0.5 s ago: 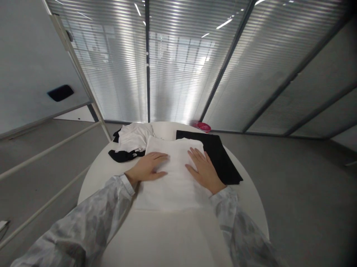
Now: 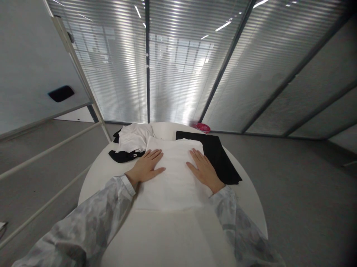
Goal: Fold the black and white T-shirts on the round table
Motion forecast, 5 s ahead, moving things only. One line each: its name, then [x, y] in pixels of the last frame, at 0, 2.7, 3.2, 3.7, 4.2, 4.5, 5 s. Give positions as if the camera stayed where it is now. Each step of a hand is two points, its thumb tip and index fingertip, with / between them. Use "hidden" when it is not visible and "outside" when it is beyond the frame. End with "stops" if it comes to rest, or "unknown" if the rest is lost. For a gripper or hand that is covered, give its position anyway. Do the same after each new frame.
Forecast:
folded white T-shirt: [173, 172] [226, 99] [206, 158] [221, 142] [207, 158] [210, 151] [209, 150]
left hand: [164, 170]/[165, 155] [195, 92]/[190, 96] [178, 174]/[181, 173] [187, 142]/[187, 141] [184, 172]/[184, 170] [194, 162]/[193, 160] [188, 163]/[183, 161]
right hand: [189, 163]/[190, 151] [243, 118]/[243, 119] [238, 184]/[235, 181] [259, 148]/[259, 145] [241, 189]/[237, 180] [199, 175]/[203, 162] [219, 155]/[214, 156]

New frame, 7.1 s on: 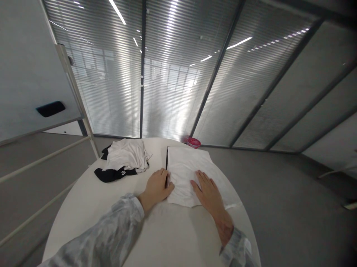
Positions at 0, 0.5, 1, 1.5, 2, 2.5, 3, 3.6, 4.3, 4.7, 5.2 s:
loose white T-shirt: [127, 155] [127, 155] [127, 155] [127, 155] [127, 155] [127, 155] [127, 155] [127, 155] [129, 154] [131, 156] [151, 176]
left hand: [171, 183]/[170, 178] [172, 184]/[169, 187] [175, 183]/[168, 185] [173, 198]/[173, 196] [177, 209]/[182, 187] [170, 199]/[180, 185] [170, 188]/[175, 176] [153, 180]/[156, 170] [122, 166]/[123, 163] [140, 176]/[144, 171] [159, 210]/[166, 194]
right hand: [193, 185]/[193, 173] [192, 181]/[192, 180] [194, 181]/[194, 183] [194, 182]/[192, 179] [199, 182]/[202, 172] [209, 180]/[213, 172] [202, 176]/[204, 168] [196, 177]/[198, 168] [194, 178]/[196, 169] [189, 178]/[189, 167] [174, 193]/[166, 186]

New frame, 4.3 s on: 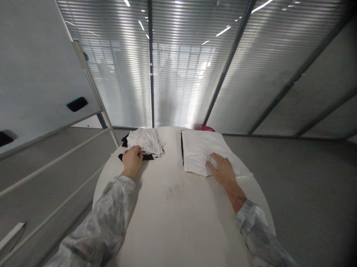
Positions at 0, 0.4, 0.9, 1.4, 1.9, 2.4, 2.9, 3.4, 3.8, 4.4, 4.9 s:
loose white T-shirt: [146, 141] [149, 143] [168, 159] [178, 168] [175, 178] [178, 179] [173, 179] [176, 178] [175, 184] [175, 185] [177, 188]
left hand: [141, 152]/[141, 149] [158, 160]/[161, 156] [177, 187]/[182, 174] [164, 170]/[167, 166] [170, 163]/[169, 166] [172, 168]/[169, 168] [163, 159]/[159, 168] [167, 173]/[172, 163] [174, 175]/[174, 174] [166, 161]/[165, 158] [171, 172]/[170, 167]
right hand: [209, 163]/[211, 155] [204, 163]/[204, 152] [190, 174]/[182, 168] [200, 169]/[193, 163] [188, 173]/[187, 166] [194, 165]/[196, 158] [190, 169]/[189, 168] [198, 165]/[200, 156] [187, 170]/[188, 163] [194, 175]/[193, 177] [189, 171]/[188, 167]

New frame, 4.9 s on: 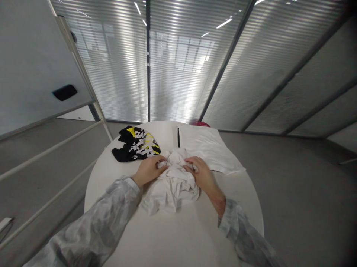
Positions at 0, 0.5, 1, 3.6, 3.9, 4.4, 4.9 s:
loose white T-shirt: [172, 182] [170, 183] [172, 186] [170, 147] [168, 150] [167, 151] [171, 158]
left hand: [167, 167]/[167, 162] [163, 156]/[161, 153] [170, 168]/[169, 164] [146, 121]/[140, 117] [155, 152]/[156, 148] [153, 172]/[157, 170] [159, 198]/[170, 176]
right hand: [185, 166]/[184, 162] [183, 174]/[179, 172] [177, 169]/[177, 165] [205, 123]/[205, 119] [194, 147]/[191, 145] [184, 170]/[176, 163] [215, 159]/[214, 159]

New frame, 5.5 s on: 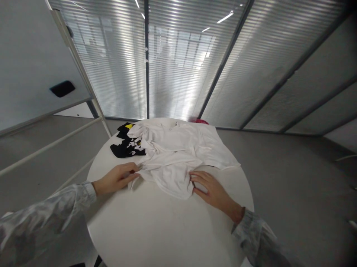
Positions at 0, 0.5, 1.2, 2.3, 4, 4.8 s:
loose white T-shirt: [168, 156] [173, 161] [166, 172] [168, 176] stops
left hand: [138, 176]/[139, 176] [127, 180]/[124, 186] [130, 202]/[122, 204] [132, 135]/[127, 138] [137, 128]/[132, 126] [133, 122]/[129, 126]

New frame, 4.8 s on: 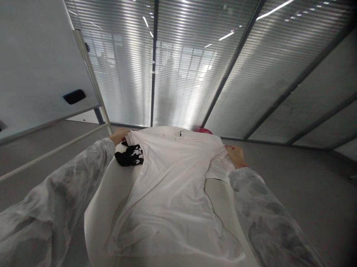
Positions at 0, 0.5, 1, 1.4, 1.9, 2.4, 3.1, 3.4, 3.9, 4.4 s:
loose white T-shirt: [173, 188] [173, 189] [175, 171] [175, 176] [172, 176] [173, 183] [175, 191] [174, 190] [169, 190] [169, 188]
left hand: [138, 130]/[134, 133] [138, 130]/[132, 130] [136, 118]/[133, 116] [148, 142]/[148, 137] [138, 207]/[140, 205] [131, 228]/[135, 227] [130, 198]/[121, 202] [129, 204]/[121, 203] [143, 134]/[135, 134] [149, 124]/[149, 124]
right hand: [227, 147]/[225, 147] [221, 148]/[222, 148] [227, 134]/[230, 132] [212, 151]/[212, 146] [199, 228]/[198, 225] [213, 232]/[209, 235] [220, 231]/[231, 245] [214, 203]/[227, 214] [193, 153]/[194, 156] [194, 155]/[194, 157]

